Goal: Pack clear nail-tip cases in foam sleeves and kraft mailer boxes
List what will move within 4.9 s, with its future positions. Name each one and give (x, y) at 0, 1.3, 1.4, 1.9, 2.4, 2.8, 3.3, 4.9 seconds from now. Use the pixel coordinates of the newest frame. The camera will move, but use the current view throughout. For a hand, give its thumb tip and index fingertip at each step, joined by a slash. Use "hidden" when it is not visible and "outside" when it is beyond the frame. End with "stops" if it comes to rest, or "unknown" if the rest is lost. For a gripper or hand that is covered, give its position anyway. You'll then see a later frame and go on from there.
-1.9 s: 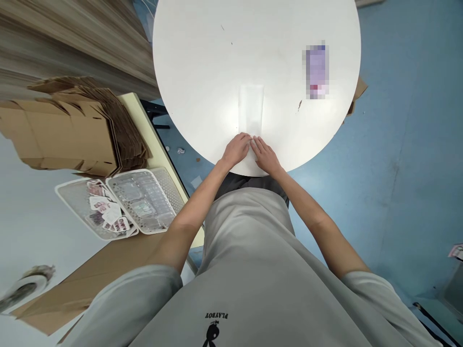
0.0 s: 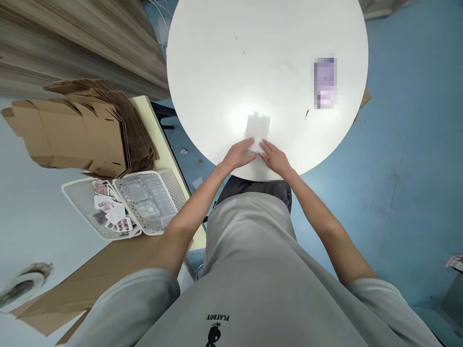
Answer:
white foam sleeve packet: (258, 132) (260, 123) (263, 121) (268, 113) (214, 106) (213, 104) (213, 108) (213, 108)
kraft mailer box: (71, 135) (71, 135) (71, 135) (71, 135) (71, 135) (71, 135) (78, 136) (50, 135)
left hand: (256, 154)/(257, 141) (254, 140)/(250, 129) (258, 137)/(256, 127) (270, 126)/(266, 118) (212, 119)/(208, 109) (212, 118)/(210, 107) (125, 138)/(117, 134) (94, 174)/(77, 153)
right hand: (259, 152)/(258, 143) (259, 131)/(263, 128) (264, 126)/(265, 127) (279, 111)/(276, 113) (223, 110)/(222, 116) (223, 113)/(220, 113) (217, 139)/(218, 136) (227, 156)/(224, 154)

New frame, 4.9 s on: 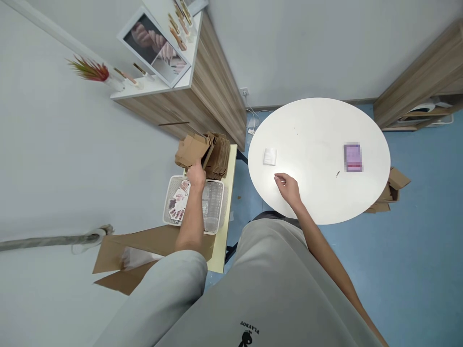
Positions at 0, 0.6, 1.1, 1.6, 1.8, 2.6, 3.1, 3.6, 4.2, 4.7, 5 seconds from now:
kraft mailer box: (192, 151) (207, 110) (306, 169) (308, 176) (307, 174) (307, 178) stops
left hand: (201, 170)/(200, 160) (214, 158)/(217, 139) (289, 186)/(300, 186) (284, 192)/(295, 187) (284, 192)/(291, 184) (286, 184)/(291, 179) (295, 182)/(291, 171) (289, 182)/(290, 183) stops

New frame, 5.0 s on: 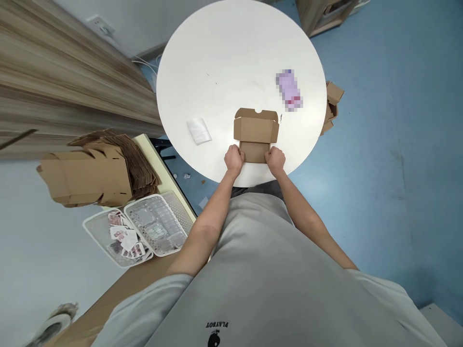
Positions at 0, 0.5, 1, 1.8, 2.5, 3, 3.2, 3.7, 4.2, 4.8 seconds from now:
white foam sleeve packet: (199, 131) (199, 130) (203, 127) (255, 152) (255, 151) (256, 153) (256, 153) hidden hidden hidden
kraft mailer box: (255, 139) (256, 138) (256, 138) (256, 136) (256, 135) (257, 138) (257, 139) (254, 163) (256, 163) (259, 153)
left hand: (239, 153)/(241, 151) (208, 136)/(194, 136) (208, 133)/(196, 125) (252, 153)/(250, 149) (252, 152)/(251, 149) (239, 130)/(235, 122) (243, 134)/(241, 124) (237, 166)/(243, 153) (237, 176)/(244, 160) (241, 158)/(244, 152)
right hand: (271, 153)/(268, 155) (278, 153)/(280, 160) (277, 156)/(276, 163) (258, 150)/(259, 143) (259, 151)/(258, 152) (273, 133)/(274, 130) (268, 136)/(271, 130) (272, 171)/(266, 157) (269, 179)/(268, 163) (278, 158)/(274, 152)

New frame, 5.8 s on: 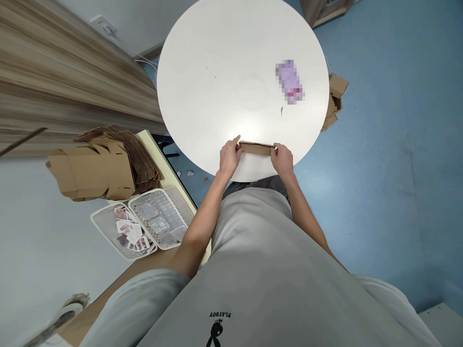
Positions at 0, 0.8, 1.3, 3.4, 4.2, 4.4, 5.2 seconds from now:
kraft mailer box: (256, 148) (260, 150) (259, 150) (359, 135) (387, 119) (387, 119) hidden
left hand: (242, 148)/(243, 138) (244, 151)/(245, 144) (244, 152)/(243, 142) (360, 139)/(353, 140) (347, 133)/(344, 136) (345, 132)/(342, 135) (228, 237)/(229, 225)
right hand: (272, 147)/(270, 147) (272, 153)/(272, 148) (275, 152)/(275, 146) (379, 126)/(372, 132) unknown

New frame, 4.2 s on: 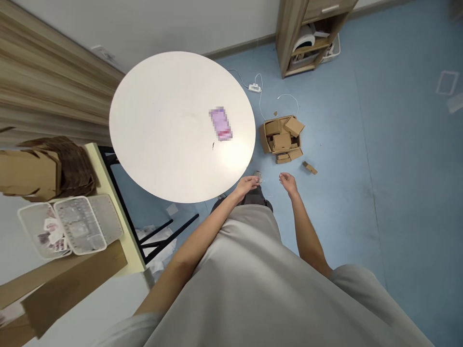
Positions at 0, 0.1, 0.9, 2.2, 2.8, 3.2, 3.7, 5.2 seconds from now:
clear nail-tip case: hidden hidden hidden (83, 233) (78, 235) (90, 250) (122, 262) (149, 196)
left hand: (260, 178)/(260, 180) (254, 178)/(255, 180) (106, 263)/(116, 250) (67, 244)/(75, 241) (65, 249)/(76, 246) (67, 265)/(88, 250) (103, 272)/(114, 262) (139, 197)/(138, 187)

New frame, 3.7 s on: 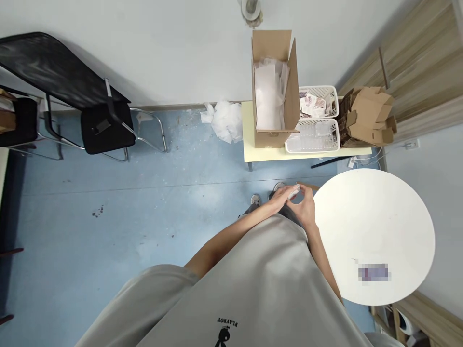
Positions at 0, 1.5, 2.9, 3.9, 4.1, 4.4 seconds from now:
clear nail-tip case: (294, 192) (363, 252) (396, 270) (380, 277) (375, 272) (367, 267)
left hand: (297, 185)/(299, 190) (377, 262)/(364, 234) (411, 290)/(396, 237) (382, 289)/(382, 253) (375, 286)/(381, 250) (364, 279)/(374, 251)
right hand: (287, 197)/(297, 186) (352, 248)/(377, 255) (382, 288)/(390, 286) (376, 290)/(381, 275) (368, 282)/(378, 268) (362, 277)/(374, 262)

